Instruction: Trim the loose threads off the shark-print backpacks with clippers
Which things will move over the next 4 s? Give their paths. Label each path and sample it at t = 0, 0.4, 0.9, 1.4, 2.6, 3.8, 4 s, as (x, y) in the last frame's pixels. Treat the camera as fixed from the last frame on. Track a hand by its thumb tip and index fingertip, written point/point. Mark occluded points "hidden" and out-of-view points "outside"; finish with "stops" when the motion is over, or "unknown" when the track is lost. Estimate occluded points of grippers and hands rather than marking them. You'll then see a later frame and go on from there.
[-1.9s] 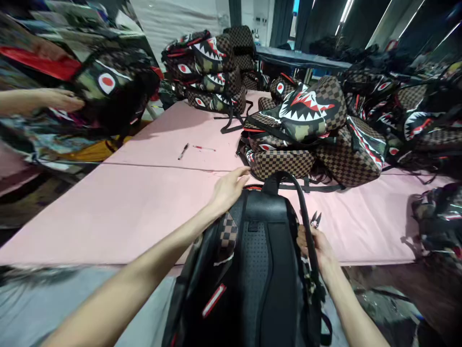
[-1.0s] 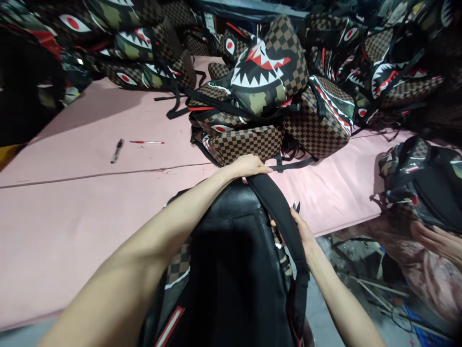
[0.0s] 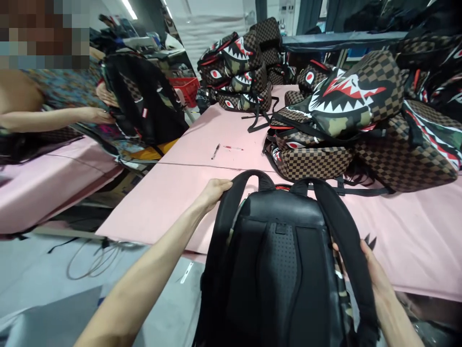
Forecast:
shark-print backpack with black padded back: (282, 280) (280, 286) (276, 300) (271, 315) (274, 309) (268, 312) (269, 313)
small black thread clippers: (369, 245) (374, 246) (375, 295) (304, 246) (310, 296) outside outside
right hand: (350, 244)/(337, 244) (357, 248)/(348, 246) (359, 278)/(365, 256) (311, 254)/(297, 237) (304, 274)/(301, 272) (298, 329)/(286, 318) (301, 321)/(285, 308)

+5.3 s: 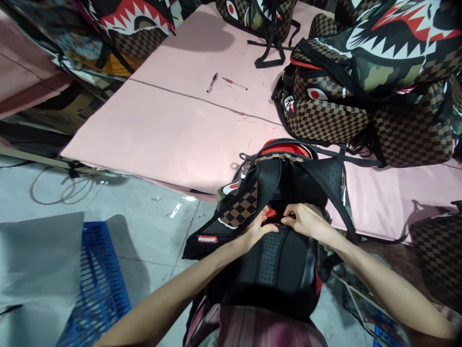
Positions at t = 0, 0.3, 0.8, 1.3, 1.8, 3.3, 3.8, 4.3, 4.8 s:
shark-print backpack with black padded back: (273, 234) (273, 234) (272, 234) (271, 234) (272, 240) (274, 235) (282, 231) (279, 227) (278, 238)
small black thread clippers: (289, 217) (284, 214) (288, 215) (284, 206) (290, 201) (320, 215) (321, 207) (294, 235) (296, 322)
right hand: (282, 218)/(282, 218) (279, 216)/(279, 216) (285, 217)/(285, 215) (279, 209)/(281, 209) (286, 203)/(287, 202) (317, 213)/(314, 218) (321, 204)/(313, 198) (306, 235)/(291, 222) (296, 323)/(285, 305)

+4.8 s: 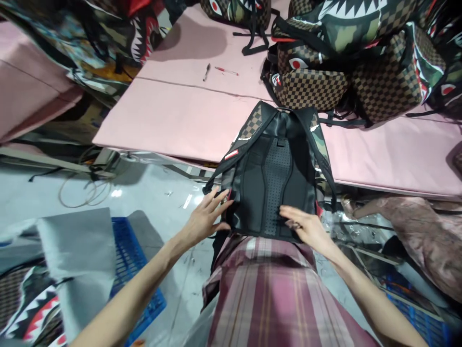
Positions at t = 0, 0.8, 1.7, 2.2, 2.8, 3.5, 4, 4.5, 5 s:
shark-print backpack with black padded back: (276, 173) (314, 186) (311, 184) (304, 181) stops
small black thread clippers: (295, 225) (305, 257) (374, 204) (372, 213) (370, 223) (368, 223) stops
left hand: (227, 221)/(232, 202) (291, 239)/(296, 220) (274, 222)/(282, 215) (275, 217)/(278, 210) (366, 211)/(361, 209) stops
right hand: (294, 222)/(286, 219) (305, 251)/(310, 238) (370, 206)/(370, 206) unknown

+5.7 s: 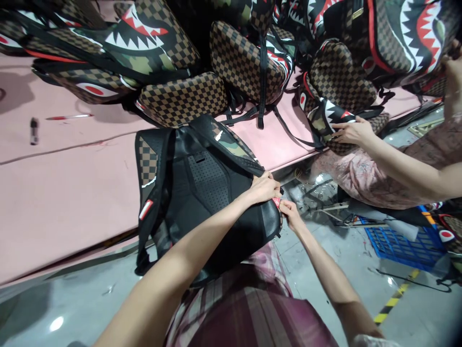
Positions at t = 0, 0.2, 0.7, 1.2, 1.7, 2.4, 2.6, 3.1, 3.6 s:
small black thread clippers: (283, 206) (300, 211) (287, 205) (285, 206) (283, 206) (303, 209) (298, 205) (296, 213) (285, 214)
left hand: (281, 194)/(277, 196) (280, 194)/(278, 196) (282, 195)/(278, 197) (281, 195)/(278, 195) (281, 194)/(278, 195) (281, 193)/(278, 196) (278, 192)/(281, 191) (279, 208)/(275, 208) (274, 208)/(274, 214)
right hand: (282, 201)/(282, 211) (309, 201)/(296, 211) (285, 209)/(288, 208) (283, 209)/(288, 209) (282, 208)/(287, 210) (303, 200)/(298, 206) (300, 204)/(299, 202) (294, 218)/(295, 208) (288, 220)/(288, 215)

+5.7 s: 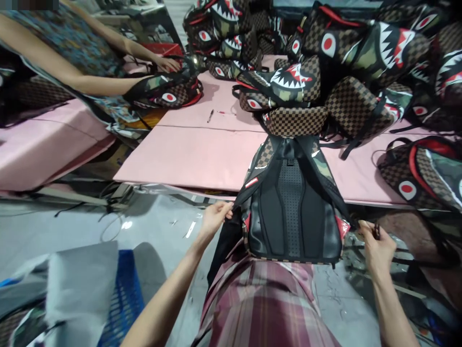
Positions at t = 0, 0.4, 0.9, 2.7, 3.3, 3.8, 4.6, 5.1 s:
shark-print backpack with black padded back: (291, 203) (292, 203) (293, 202) (285, 208) (274, 196) stops
small black thread clippers: (376, 231) (349, 202) (317, 220) (335, 180) (265, 148) (254, 153) (254, 151) (260, 149)
left hand: (237, 204)/(235, 208) (244, 203)/(245, 193) (284, 223)/(286, 227) (247, 190)/(245, 186) (248, 157)/(250, 158) (244, 152)/(246, 157) (248, 150)/(250, 154) (235, 145)/(236, 151)
right hand: (357, 221)/(357, 220) (337, 206)/(344, 196) (306, 216)/(311, 209) (327, 178)/(323, 176) (265, 150)/(262, 145) (251, 153)/(256, 154) (253, 153)/(257, 154) (258, 150)/(261, 149)

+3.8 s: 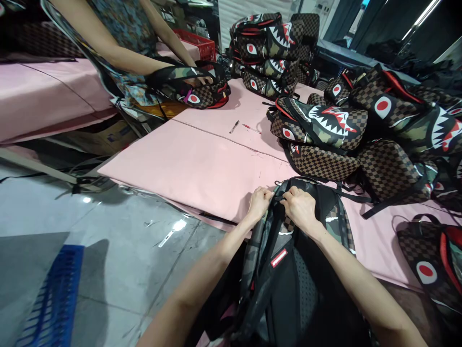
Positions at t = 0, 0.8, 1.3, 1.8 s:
small black thread clippers: (284, 200) (284, 197) (295, 200) (349, 225)
left hand: (271, 193)/(271, 199) (276, 192)/(276, 196) (265, 184)/(262, 189) (282, 206)/(280, 196)
right hand: (282, 200)/(286, 201) (284, 200)/(287, 201) (293, 201)/(295, 199) (334, 229)/(333, 227)

